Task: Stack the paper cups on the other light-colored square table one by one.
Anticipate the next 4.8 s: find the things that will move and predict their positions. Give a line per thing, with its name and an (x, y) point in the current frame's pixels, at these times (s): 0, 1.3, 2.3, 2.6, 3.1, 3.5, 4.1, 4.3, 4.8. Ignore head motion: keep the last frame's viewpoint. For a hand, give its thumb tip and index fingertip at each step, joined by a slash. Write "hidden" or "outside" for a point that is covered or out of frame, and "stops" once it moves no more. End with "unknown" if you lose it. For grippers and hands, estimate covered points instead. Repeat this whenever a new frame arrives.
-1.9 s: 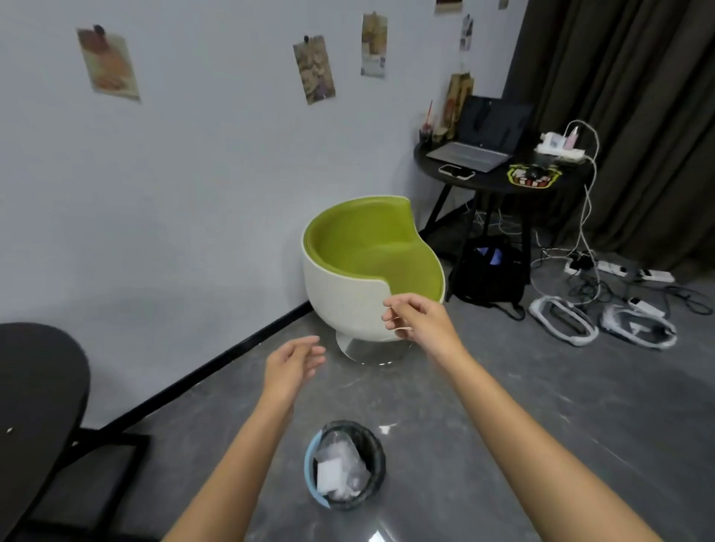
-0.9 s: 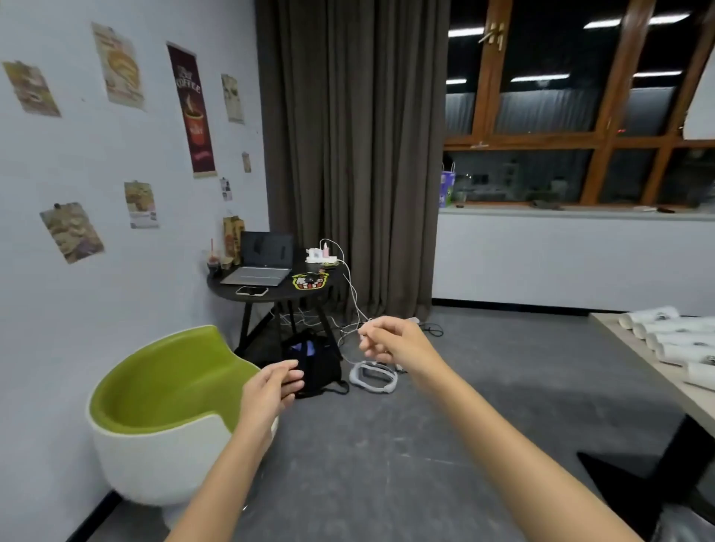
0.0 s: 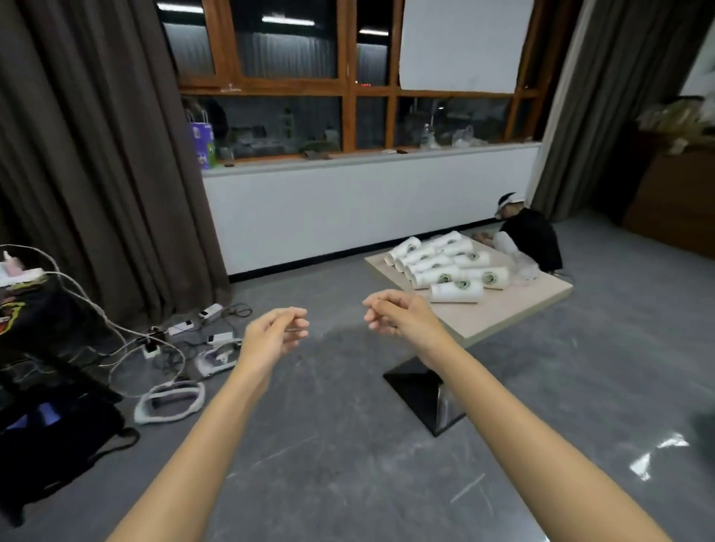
left hand: (292, 311)/(304, 315) (361, 231)/(366, 232) (403, 227)/(404, 226) (405, 237)/(406, 236) (412, 253)/(409, 241) (411, 249)/(410, 240) (400, 252)/(402, 242) (401, 250)/(403, 241) (403, 247)/(408, 237)
right hand: (373, 304)/(364, 307) (403, 236)/(397, 234) (431, 225)/(427, 223) (431, 227)/(428, 226) (434, 233)/(430, 232) (438, 235)/(433, 234) (430, 242)/(428, 240) (425, 244)/(422, 239) (430, 245)/(421, 237)

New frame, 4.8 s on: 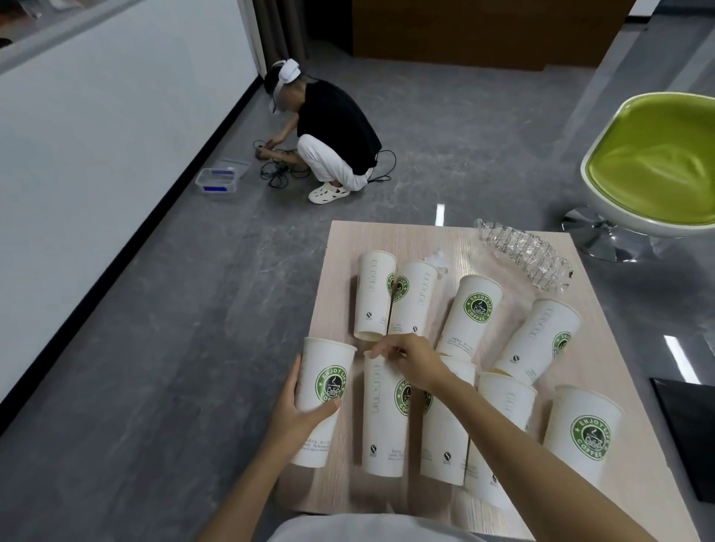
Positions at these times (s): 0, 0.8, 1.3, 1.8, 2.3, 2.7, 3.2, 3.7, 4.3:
white paper cup with green logo: (321, 400) (330, 400) (352, 395) (357, 404) (362, 396) (360, 395) (357, 399) (352, 400) (362, 403)
white paper cup with green logo: (387, 413) (420, 321) (395, 337) (383, 342) (394, 339) (393, 339) (390, 344) (385, 345) (399, 352)
white paper cup with green logo: (446, 427) (446, 427) (446, 427) (446, 427) (446, 427) (446, 427) (442, 429) (466, 378) (451, 319)
left hand: (338, 406)/(305, 355) (342, 433)/(330, 356) (366, 421)/(352, 344) (377, 417)/(364, 345) (382, 412)/(363, 343) (379, 410)/(359, 343) (375, 413)/(355, 347) (366, 414)/(348, 348) (376, 426)/(364, 351)
right hand: (396, 358)/(368, 361) (476, 285)/(463, 280) (411, 320)/(398, 320) (390, 339)/(381, 345) (416, 332)/(401, 327) (450, 349)/(439, 349) (452, 373)/(429, 373) (508, 330)/(478, 324) (513, 290)/(489, 283)

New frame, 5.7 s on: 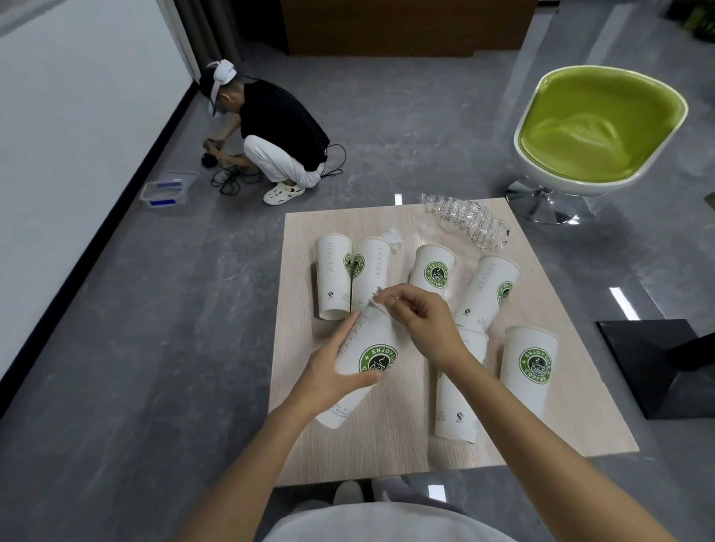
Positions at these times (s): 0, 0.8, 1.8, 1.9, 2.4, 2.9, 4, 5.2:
white paper cup with green logo: (360, 368) (367, 376) (359, 373) (356, 371) (343, 379) (349, 382) (353, 382) (400, 366)
white paper cup with green logo: hidden (398, 320) (390, 318) (387, 317) (377, 328) hidden hidden hidden
white paper cup with green logo: (381, 306) (402, 312) (394, 309) (391, 310) (381, 321) hidden hidden hidden
white paper cup with green logo: (459, 391) (459, 391) (454, 385) (452, 381) (451, 289) (410, 300) (379, 315) (453, 307)
left hand: (382, 376)/(362, 309) (390, 382)/(377, 311) (381, 380)/(368, 308) (379, 379)/(365, 307) (366, 389)/(354, 314) (370, 390)/(362, 314) (379, 390)/(367, 311) (426, 375)/(415, 305)
right hand: (384, 296)/(373, 299) (455, 298)/(446, 299) (455, 329)/(440, 333) (454, 322)/(441, 326) (503, 242)/(489, 238) (437, 265)/(425, 264) (394, 306)/(382, 309) (522, 311)/(512, 310)

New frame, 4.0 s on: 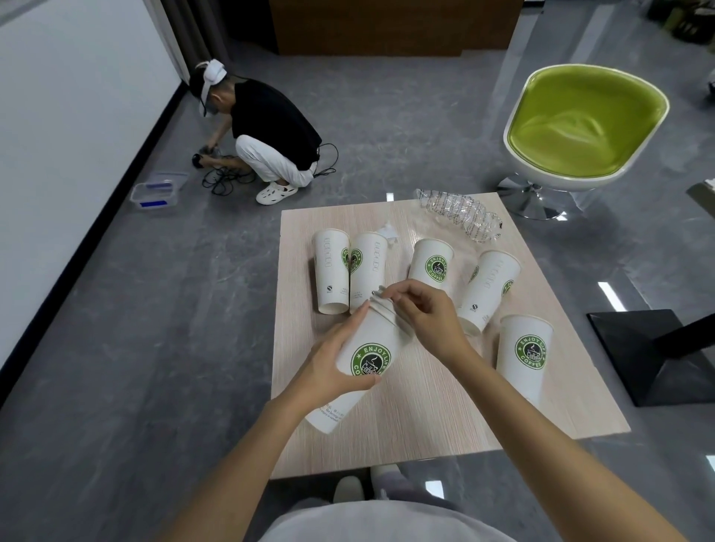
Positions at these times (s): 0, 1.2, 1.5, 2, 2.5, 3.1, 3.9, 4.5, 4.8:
white paper cup with green logo: (356, 370) (402, 354) (408, 350) (407, 356) (401, 358) (398, 352) (367, 343) (337, 332) (320, 322)
white paper cup with green logo: (382, 302) (452, 294) (459, 289) (456, 292) (451, 295) hidden hidden hidden hidden
white paper cup with green logo: (523, 361) (523, 361) (531, 363) (539, 336) (520, 255) (462, 266) (394, 260) (364, 249) (344, 240)
left hand: (381, 378)/(368, 301) (427, 362)/(415, 295) (434, 358)/(420, 292) (429, 362)/(414, 295) (425, 365)/(411, 298) (421, 357)/(406, 290) (391, 344)/(369, 280) (358, 330)/(332, 271) (341, 322)/(315, 265)
right hand: (394, 296)/(383, 298) (517, 300)/(507, 299) (517, 315)/(511, 318) (526, 280)/(520, 285) (546, 214)/(540, 213) (459, 249)/(455, 244) (394, 262)/(386, 261) (373, 244)/(366, 246) (355, 235)/(349, 239)

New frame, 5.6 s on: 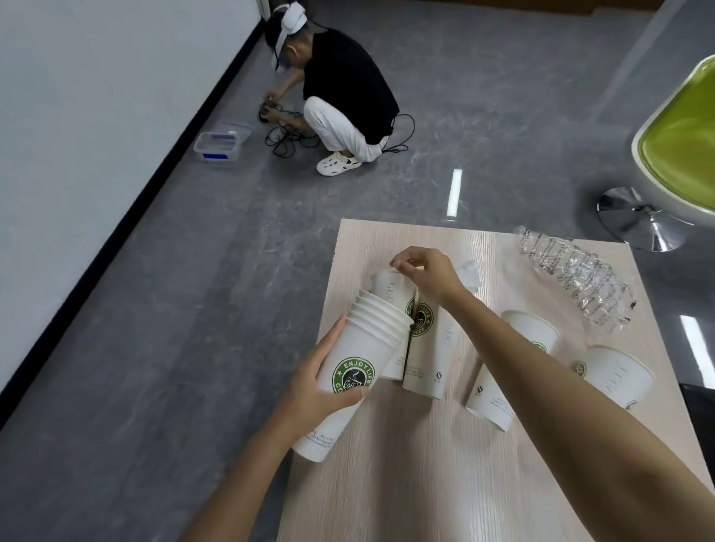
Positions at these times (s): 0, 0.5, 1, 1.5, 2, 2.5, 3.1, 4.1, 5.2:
white paper cup with green logo: (343, 391) (337, 388) (333, 396) (336, 419) (337, 428) (347, 435) (355, 433) (351, 395) (350, 389)
white paper cup with green logo: (388, 304) (377, 304) (376, 306) (384, 324) hidden hidden hidden hidden hidden
white paper cup with green logo: (392, 293) (390, 308) (395, 291) (426, 259) (432, 282) (400, 306) (400, 311) (403, 298) (398, 299)
left hand: (367, 392)/(347, 318) (358, 391)/(338, 320) (361, 398)/(335, 321) (366, 422)/(340, 337) (363, 432)/(342, 346) (378, 438)/(355, 346) (389, 439)/(366, 342) (382, 392)/(356, 314) (381, 385)/(362, 311)
right hand: (396, 263)/(392, 267) (386, 279)/(374, 284) (403, 260)/(381, 262) (468, 217)/(452, 215) (477, 247)/(462, 244) (411, 321)/(395, 330) (411, 335)/(394, 341) (463, 282)/(450, 282) (459, 285)/(438, 288)

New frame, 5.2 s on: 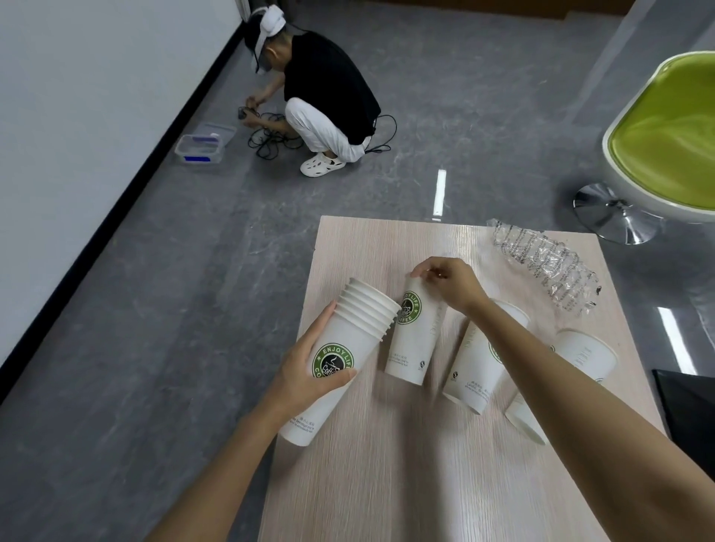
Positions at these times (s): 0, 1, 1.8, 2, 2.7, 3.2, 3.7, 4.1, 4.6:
white paper cup with green logo: (327, 377) (339, 406) (345, 421) (348, 421) (360, 414) (373, 401) (374, 392) (372, 393) (355, 399)
white paper cup with green logo: (417, 329) (431, 292) (408, 330) (412, 333) (436, 325) (446, 314) (445, 309) (440, 308) (428, 316)
white paper cup with green logo: (481, 360) (481, 360) (481, 360) (481, 360) (481, 360) (481, 360) (490, 358) (488, 350) (529, 303)
left hand: (358, 372)/(337, 301) (369, 409)/(353, 326) (379, 423)/(365, 335) (381, 422)/(368, 336) (391, 416)/(378, 333) (403, 405)/(389, 323) (403, 395)/(390, 319) (400, 396)/(385, 318) (383, 406)/(370, 325)
right hand: (433, 276)/(413, 278) (468, 243)/(455, 238) (412, 315)/(394, 315) (416, 320)/(399, 317) (482, 293)/(467, 289) (503, 292)/(492, 292) (497, 301)/(481, 301) (503, 295)/(488, 297) (562, 245)/(550, 239)

